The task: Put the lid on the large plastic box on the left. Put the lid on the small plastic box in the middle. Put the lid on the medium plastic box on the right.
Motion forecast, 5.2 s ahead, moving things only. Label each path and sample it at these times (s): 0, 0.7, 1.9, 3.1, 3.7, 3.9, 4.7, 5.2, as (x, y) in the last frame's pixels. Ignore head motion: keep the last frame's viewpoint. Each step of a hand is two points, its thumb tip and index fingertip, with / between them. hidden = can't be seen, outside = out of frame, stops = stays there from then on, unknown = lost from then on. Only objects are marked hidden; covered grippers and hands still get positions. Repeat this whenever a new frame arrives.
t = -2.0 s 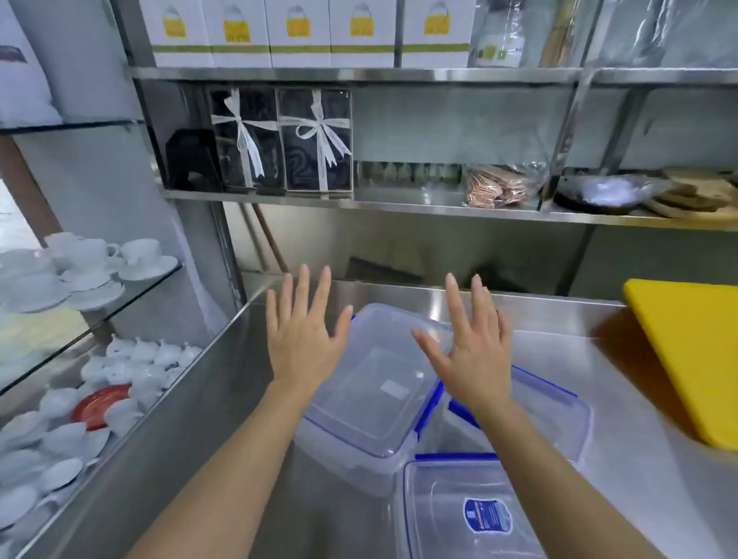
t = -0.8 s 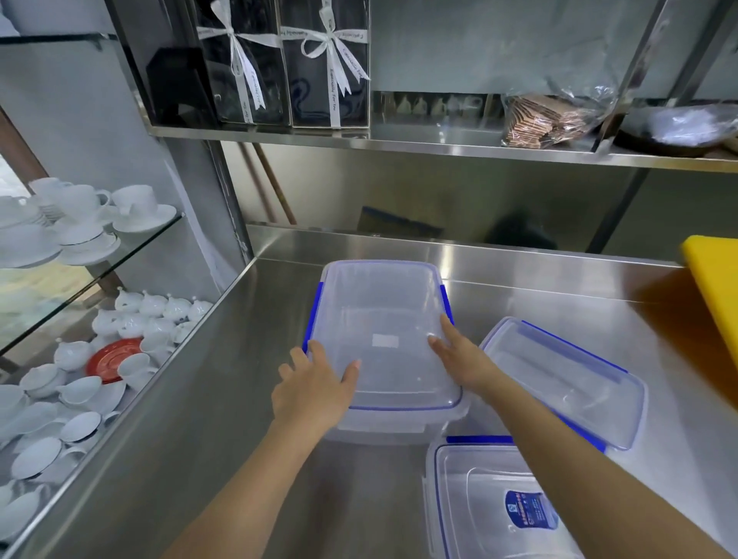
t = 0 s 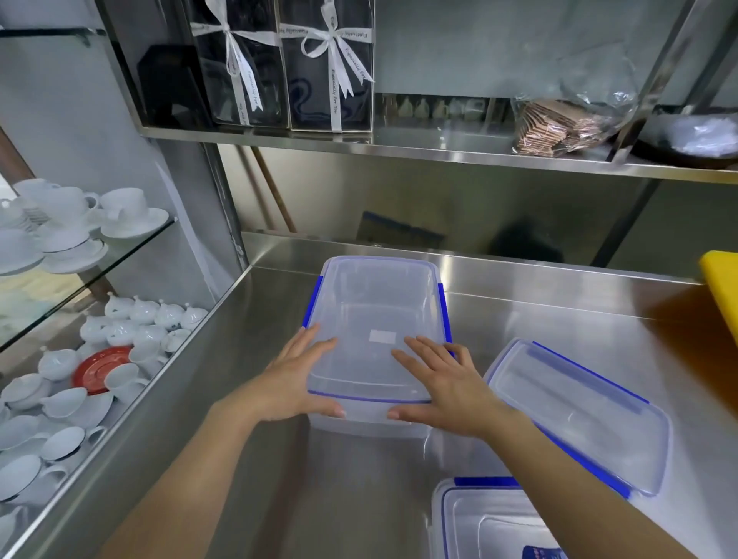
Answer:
large clear plastic box with blue-clip lid: (375, 340) (374, 318) (364, 318) stops
small clear plastic box with blue-clip lid: (577, 417) (577, 417) (539, 397) (515, 317) stops
medium clear plastic box with blue label on lid: (513, 528) (513, 528) (513, 528) (513, 528) (513, 528) (513, 528) outside outside
left hand: (346, 415)/(338, 336) (372, 348)/(357, 307) (562, 394)/(497, 359) (511, 386)/(496, 322) (539, 440)/(508, 412) (541, 485)/(510, 459) (516, 533)/(501, 520) outside/(519, 497)
right hand: (393, 408)/(391, 345) (433, 354)/(441, 315) (562, 393)/(593, 384) (533, 354)/(544, 326) (576, 427)/(604, 401) (601, 510)/(622, 480) (596, 479)/(617, 466) outside/(660, 548)

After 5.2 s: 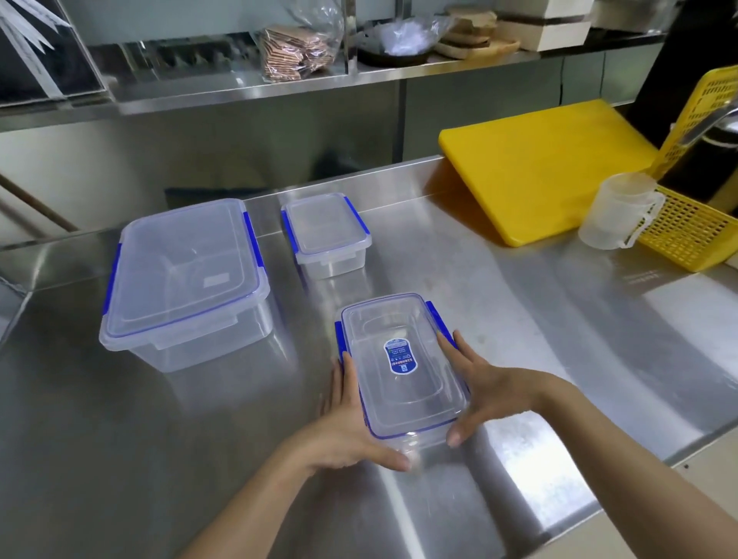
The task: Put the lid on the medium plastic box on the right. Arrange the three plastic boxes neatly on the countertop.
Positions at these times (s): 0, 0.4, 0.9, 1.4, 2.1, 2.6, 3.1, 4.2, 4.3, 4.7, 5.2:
large clear plastic box with blue-clip lid: (188, 282) (188, 282) (188, 282) (188, 282) (188, 282) (188, 282) (188, 282) (188, 282) (188, 282) (204, 280) (205, 279)
small clear plastic box with blue-clip lid: (326, 234) (326, 234) (326, 234) (326, 234) (326, 234) (326, 234) (329, 229) (350, 229) stops
medium clear plastic box with blue label on lid: (401, 367) (430, 339) (441, 272) (411, 220) (445, 200) stops
left hand: (414, 461)/(343, 345) (445, 408)/(380, 308) (461, 309)/(407, 252) (423, 240)/(390, 214) (455, 227)/(424, 201) (386, 203)/(361, 193) (314, 235)/(300, 235) (215, 207)/(197, 207) (186, 229)/(158, 230) (162, 289)/(127, 283) (157, 286)/(124, 281)
right hand: (444, 444)/(429, 326) (471, 406)/(462, 299) (474, 304)/(464, 238) (441, 239)/(439, 204) (471, 221)/(469, 191) (435, 188)/(440, 168) (343, 241)/(349, 210) (302, 230)/(309, 206) (280, 242)/(291, 218) (230, 277)/(243, 256) (241, 260)/(258, 253)

